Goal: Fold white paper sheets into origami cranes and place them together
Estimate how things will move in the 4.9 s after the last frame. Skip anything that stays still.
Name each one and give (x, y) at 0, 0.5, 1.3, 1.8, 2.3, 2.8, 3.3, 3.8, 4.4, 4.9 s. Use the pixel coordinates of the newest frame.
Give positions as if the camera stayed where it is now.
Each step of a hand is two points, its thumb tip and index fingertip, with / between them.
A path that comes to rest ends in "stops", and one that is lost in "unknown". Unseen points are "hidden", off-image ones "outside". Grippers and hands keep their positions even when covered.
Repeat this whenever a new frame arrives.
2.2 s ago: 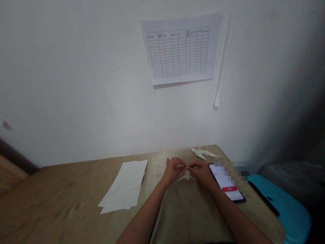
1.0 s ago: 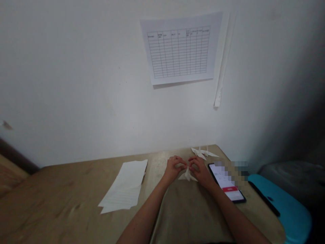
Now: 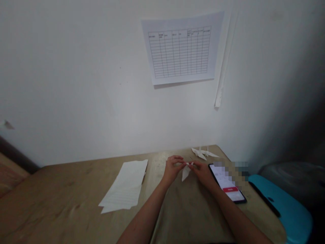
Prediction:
white origami crane: (186, 171) (189, 173) (189, 172) (194, 173) (191, 173) (191, 173) (190, 171) (186, 166) (187, 167) (185, 169)

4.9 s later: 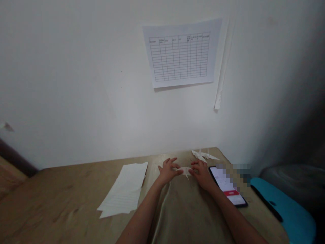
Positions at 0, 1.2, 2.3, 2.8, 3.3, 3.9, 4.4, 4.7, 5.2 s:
white origami crane: (185, 171) (186, 170) (186, 168) (185, 171) (185, 169) (183, 163) (190, 161) (190, 159) (192, 156)
right hand: (190, 170)/(190, 173) (192, 169)/(192, 172) (192, 168)/(193, 171) (192, 171)/(192, 175) (192, 168)/(191, 171) (194, 164)/(193, 166) (199, 163)/(198, 162) (197, 165)/(195, 165) (198, 164)/(197, 165)

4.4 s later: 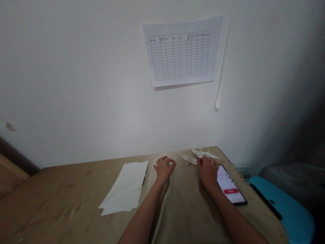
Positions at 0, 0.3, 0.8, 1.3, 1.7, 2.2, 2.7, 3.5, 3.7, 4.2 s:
white paper sheet: (134, 175) (134, 175) (134, 175) (134, 175) (134, 175) (134, 175) (133, 174) (136, 171) (135, 171) (144, 160)
left hand: (175, 163)/(174, 162) (175, 163)/(174, 162) (175, 165)/(174, 164) (176, 167)/(175, 164) (177, 169)/(176, 162) (177, 169)/(177, 162) (150, 169)/(151, 169) (142, 172)/(141, 173) (142, 171)/(141, 172) (149, 163)/(149, 162)
right hand: (199, 161)/(199, 161) (198, 164)/(196, 164) (199, 162)/(197, 164) (198, 163)/(196, 160) (188, 175)/(183, 167) (186, 177)/(183, 168) (187, 176)/(183, 168) stops

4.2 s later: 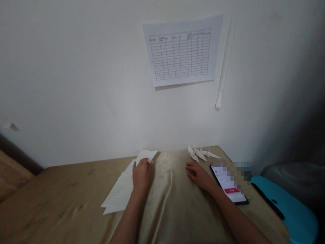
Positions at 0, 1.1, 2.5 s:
white paper sheet: (145, 159) (179, 173) (182, 177)
left hand: (150, 163)/(150, 162) (180, 182)/(181, 172) (181, 179)/(177, 169)

